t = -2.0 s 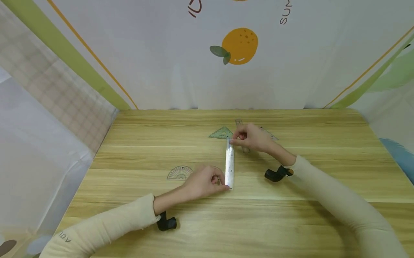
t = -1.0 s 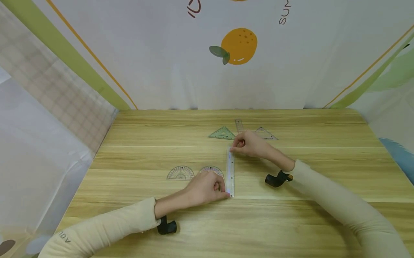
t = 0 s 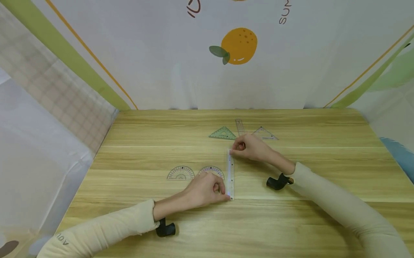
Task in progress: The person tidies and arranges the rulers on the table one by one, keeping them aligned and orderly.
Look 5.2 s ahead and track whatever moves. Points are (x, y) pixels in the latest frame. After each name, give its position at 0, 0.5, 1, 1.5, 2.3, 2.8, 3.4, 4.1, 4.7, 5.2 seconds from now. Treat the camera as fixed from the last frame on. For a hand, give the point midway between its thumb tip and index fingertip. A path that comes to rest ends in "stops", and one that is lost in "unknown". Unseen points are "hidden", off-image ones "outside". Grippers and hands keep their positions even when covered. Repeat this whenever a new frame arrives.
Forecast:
left hand: (223, 198) (223, 200) (224, 198) (224, 198) (224, 195) (226, 184) (233, 162) (234, 150) (235, 146) (238, 144)
right hand: (229, 154) (228, 155) (229, 154) (228, 155) (229, 152) (235, 149) (240, 144) (244, 136) (246, 130) (244, 126)

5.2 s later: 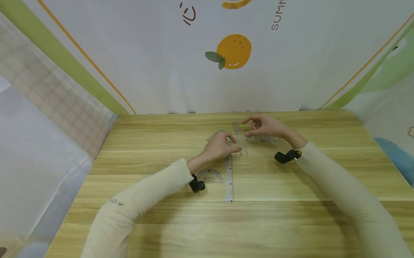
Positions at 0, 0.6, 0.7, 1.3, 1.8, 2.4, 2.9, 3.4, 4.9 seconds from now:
right hand: (241, 129) (240, 127) (240, 127) (239, 127) (239, 127) (238, 127) (237, 127) (236, 127) (240, 113)

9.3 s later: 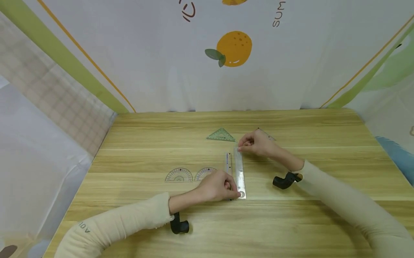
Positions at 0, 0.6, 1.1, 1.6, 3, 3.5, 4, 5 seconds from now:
left hand: (235, 196) (235, 198) (234, 200) (234, 200) (235, 198) (234, 199) (233, 197) (226, 175)

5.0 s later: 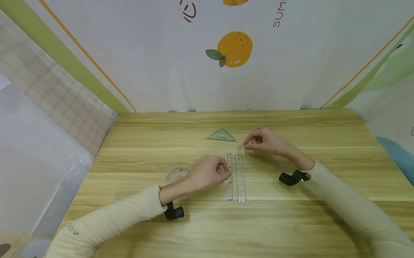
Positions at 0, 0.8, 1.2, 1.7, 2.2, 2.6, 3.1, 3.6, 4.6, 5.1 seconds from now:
left hand: (226, 175) (210, 160) (204, 149) (195, 140) (192, 138) (193, 136) (194, 135) (201, 134) (206, 132) (205, 134)
right hand: (242, 147) (241, 143) (239, 138) (238, 135) (236, 133) (233, 133) (231, 132) (229, 132) stops

